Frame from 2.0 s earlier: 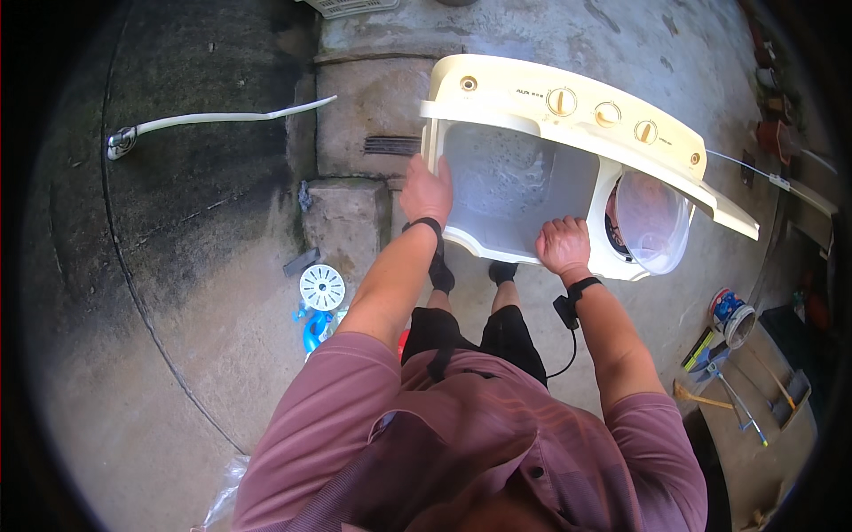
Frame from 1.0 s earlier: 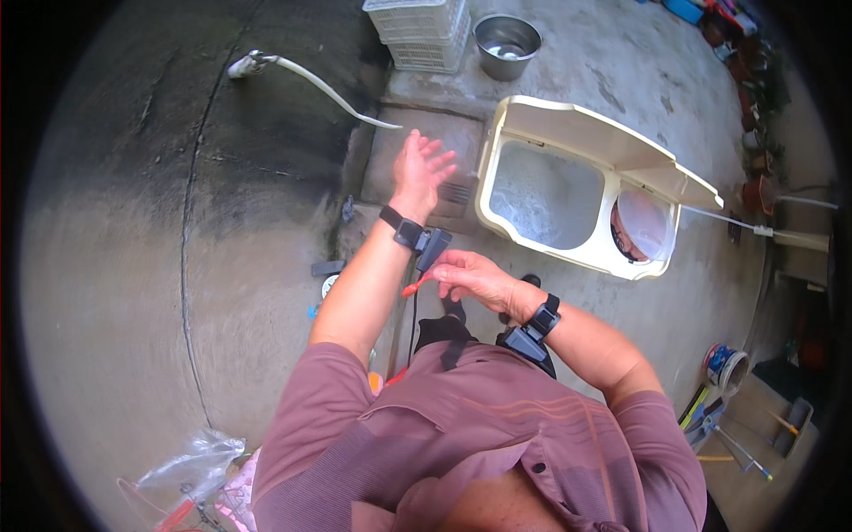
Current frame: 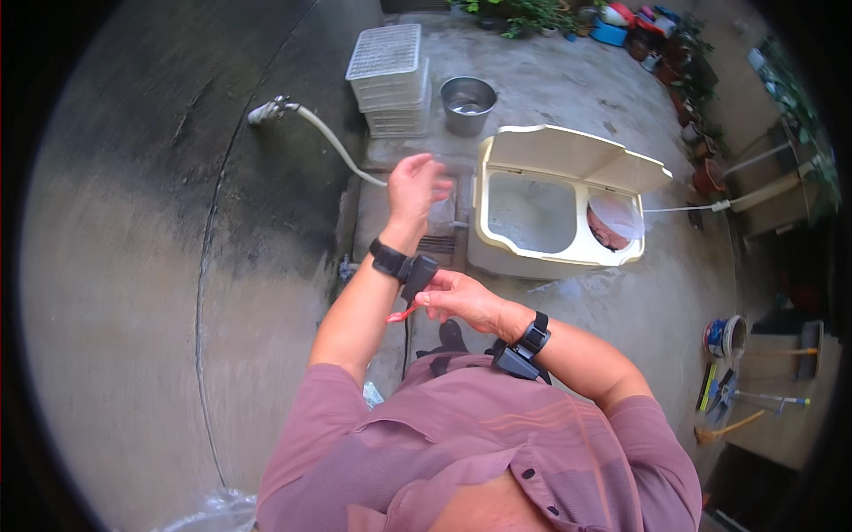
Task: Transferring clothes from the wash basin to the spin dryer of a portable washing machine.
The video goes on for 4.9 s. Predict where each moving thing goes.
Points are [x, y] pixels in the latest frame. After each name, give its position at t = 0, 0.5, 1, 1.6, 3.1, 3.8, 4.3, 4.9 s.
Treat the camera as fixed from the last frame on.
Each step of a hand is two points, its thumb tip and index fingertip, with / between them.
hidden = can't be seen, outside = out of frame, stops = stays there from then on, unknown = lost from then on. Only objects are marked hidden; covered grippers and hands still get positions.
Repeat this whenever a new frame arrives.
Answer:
left hand: [434, 158]/[432, 152] [439, 190]/[441, 192] [474, 175]/[480, 175] [579, 274]/[573, 267] [584, 261]/[592, 276] [587, 279]/[594, 272] [575, 315]/[588, 309] [382, 264]/[382, 267]
right hand: [417, 295]/[413, 289] [439, 293]/[436, 281] [465, 294]/[465, 286] [586, 217]/[588, 213] [608, 198]/[605, 199] [616, 191]/[610, 191] [603, 210]/[596, 210] [587, 382]/[585, 386]

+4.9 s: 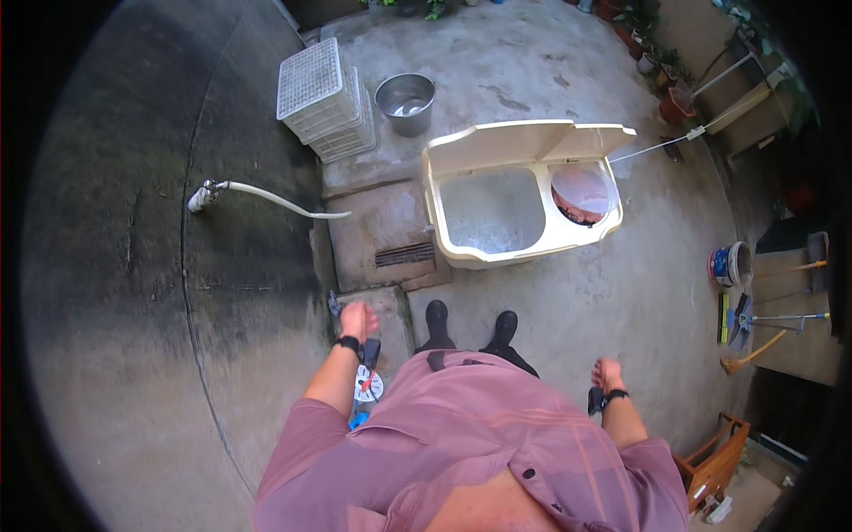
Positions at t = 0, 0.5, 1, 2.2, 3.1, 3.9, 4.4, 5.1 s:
left hand: [363, 298]/[364, 299] [375, 331]/[377, 333] [369, 325]/[370, 327] [373, 312]/[377, 315] [373, 307]/[376, 312] [368, 301]/[365, 300] [373, 305]/[366, 302] [378, 312]/[371, 301]
right hand: [597, 355]/[595, 358] [600, 372]/[599, 373] [583, 376]/[580, 379] [574, 365]/[571, 367] [571, 368]/[570, 370] [574, 361]/[587, 358] [582, 359]/[593, 353] [583, 358]/[594, 352]

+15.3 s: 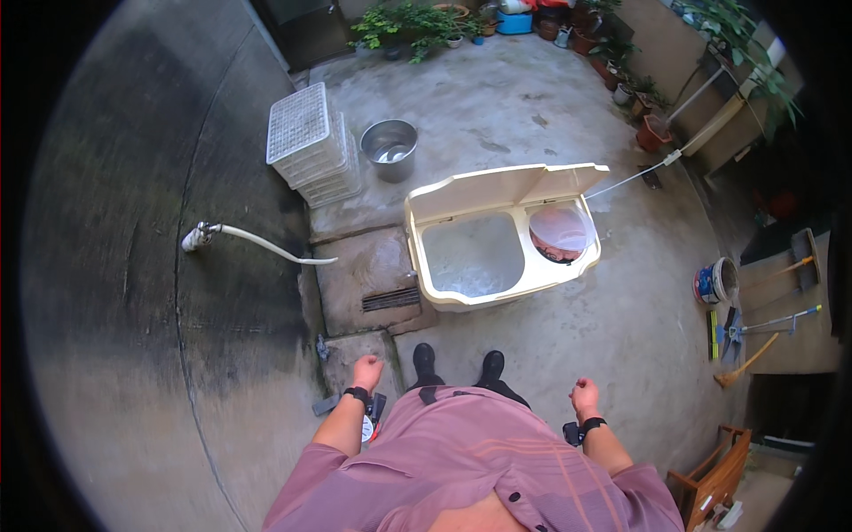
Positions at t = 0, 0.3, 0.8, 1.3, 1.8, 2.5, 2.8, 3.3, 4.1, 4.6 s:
left hand: [382, 358]/[378, 356] [382, 357]/[380, 354] [382, 356]/[380, 353] [381, 357]/[379, 352] [380, 356]/[378, 353] [380, 357]/[379, 353] [382, 356]/[380, 353] [380, 357]/[379, 353] [379, 363]/[377, 360] [391, 343]/[390, 339]
right hand: [576, 385]/[577, 379] [577, 387]/[578, 380] [576, 388]/[578, 380] [576, 388]/[578, 380] [577, 389]/[578, 377] [575, 390]/[579, 379] [579, 394]/[580, 380] [576, 394]/[579, 380] [571, 416]/[575, 408] [551, 437]/[556, 430]

